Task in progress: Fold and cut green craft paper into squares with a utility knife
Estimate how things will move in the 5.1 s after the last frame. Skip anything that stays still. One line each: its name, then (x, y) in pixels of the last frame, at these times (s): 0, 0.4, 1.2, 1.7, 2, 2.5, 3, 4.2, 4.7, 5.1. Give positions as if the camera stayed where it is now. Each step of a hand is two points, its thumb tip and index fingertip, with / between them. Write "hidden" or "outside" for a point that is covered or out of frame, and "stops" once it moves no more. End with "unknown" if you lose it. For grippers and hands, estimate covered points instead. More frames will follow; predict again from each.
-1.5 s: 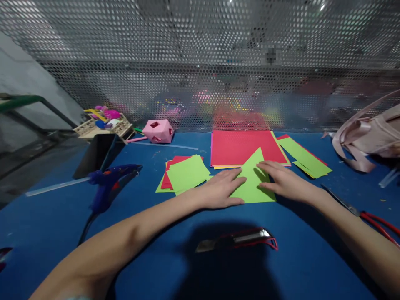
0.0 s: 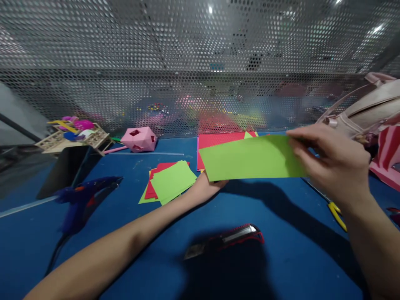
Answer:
red and black utility knife: (226, 240) (226, 240) (226, 240) (226, 240) (226, 240) (226, 240) (226, 240) (226, 240) (211, 245) (249, 176)
large green paper sheet: (249, 135) (249, 135) (249, 135) (253, 153) (252, 152) (245, 158) (246, 164) (253, 177) (245, 170) (219, 138)
green paper strip: (251, 157) (271, 154) (284, 151) stops
left hand: (227, 179)/(229, 166) (228, 185)/(231, 178) (228, 187)/(230, 180) (228, 186)/(231, 180) (228, 186)/(231, 177) (226, 182)/(228, 174) (227, 190)/(229, 186) (224, 182)/(228, 179) (220, 172)/(219, 172) (197, 148)/(196, 145)

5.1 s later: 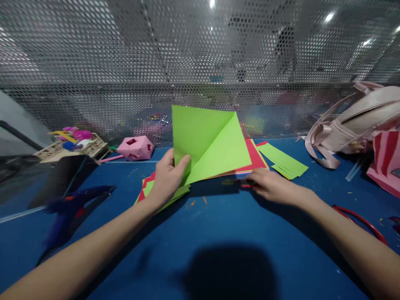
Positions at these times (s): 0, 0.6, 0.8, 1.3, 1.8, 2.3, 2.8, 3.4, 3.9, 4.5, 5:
red and black utility knife: (242, 183) (266, 176) (273, 174) stops
large green paper sheet: (208, 146) (229, 194) (224, 195) (226, 204) (227, 222) (222, 226) (225, 228) (225, 230) (224, 231) (225, 228) (224, 222)
left hand: (189, 156)/(188, 153) (200, 196)/(203, 193) (201, 199)/(201, 189) (205, 195)/(205, 187) (205, 203)/(202, 204) (195, 220)/(200, 224) (197, 228)/(200, 237) (197, 249)/(197, 253) (199, 243)/(198, 248) (194, 250)/(196, 247) (194, 244)/(198, 238)
right hand: (253, 186)/(246, 185) (245, 168)/(240, 165) (240, 186)/(236, 179) (249, 190)/(247, 186) (254, 203)/(248, 189) (254, 220)/(241, 215) (267, 244)/(259, 248) (265, 245)/(260, 247) (262, 253)/(261, 252) (264, 251)/(263, 252) (265, 239)/(261, 236)

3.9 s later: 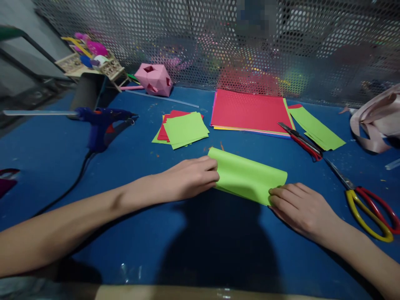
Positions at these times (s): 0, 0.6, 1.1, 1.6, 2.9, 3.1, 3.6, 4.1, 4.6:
left hand: (214, 181)/(212, 185) (209, 185)/(211, 184) (210, 181)/(214, 177) (208, 180)/(215, 178) (214, 178)/(211, 185) (214, 178)/(211, 184) (214, 178)/(210, 185) (207, 176)/(205, 183) (208, 178)/(210, 179)
right hand: (272, 204)/(270, 203) (273, 204)/(272, 204) (276, 195)/(273, 192) (279, 195)/(275, 193) (284, 198)/(275, 196) (285, 199)/(277, 199) (293, 194)/(279, 196) (293, 197)/(280, 198) (291, 198)/(280, 198)

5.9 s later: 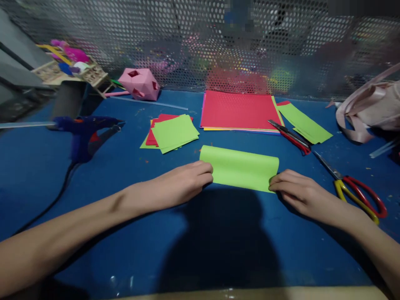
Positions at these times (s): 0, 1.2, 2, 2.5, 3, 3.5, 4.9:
left hand: (202, 180)/(208, 188) (225, 181)/(227, 188) (227, 183)/(225, 189) (227, 182)/(226, 190) (242, 200)/(241, 192) (257, 224)/(241, 193) (261, 232)/(242, 200)
right hand: (281, 191)/(269, 194) (274, 173)/(268, 157) (273, 176)/(268, 159) (279, 187)/(267, 192) (278, 191)/(268, 195) (276, 190)/(266, 192) (228, 170)/(218, 176)

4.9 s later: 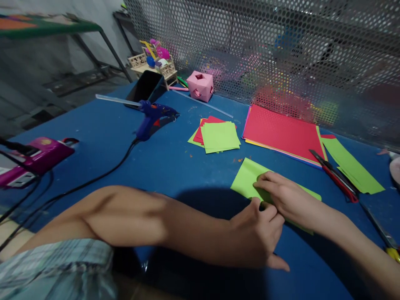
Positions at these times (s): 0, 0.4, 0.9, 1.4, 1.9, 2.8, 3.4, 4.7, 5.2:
left hand: (292, 276)/(271, 228) (292, 271)/(273, 227) (289, 270)/(276, 219) (285, 263)/(275, 222) (285, 262)/(275, 222) (285, 262)/(276, 219) (287, 264)/(275, 223) stops
right hand: (266, 192)/(254, 194) (266, 192)/(252, 198) (267, 176)/(259, 166) (267, 179)/(260, 167) (277, 192)/(261, 182) (266, 182)/(245, 169) (303, 207)/(281, 189) (285, 187)/(267, 174) (261, 171)/(247, 162)

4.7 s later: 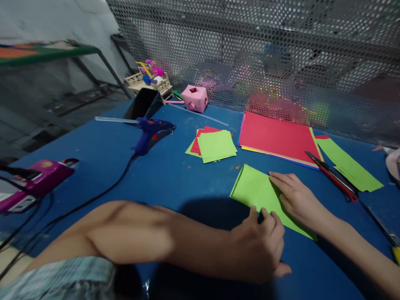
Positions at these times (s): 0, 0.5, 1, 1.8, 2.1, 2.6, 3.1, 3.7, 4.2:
large green paper sheet: (270, 198) (268, 201) (269, 197) (271, 197) (271, 197) (271, 197) (271, 197) (271, 197) (286, 194)
left hand: (293, 271)/(276, 230) (293, 272)/(277, 231) (289, 268)/(277, 227) (288, 268)/(278, 227) (291, 266)/(280, 226) (291, 266)/(274, 231) (287, 261)/(277, 230) (283, 256)/(273, 234) (280, 245)/(270, 236)
right hand: (284, 191)/(266, 178) (259, 177)/(245, 168) (255, 176)/(242, 166) (300, 217)/(300, 189) (273, 212)/(266, 183) (247, 206)/(233, 184) (246, 198)/(245, 172) (299, 204)/(294, 187) (325, 197)/(321, 205)

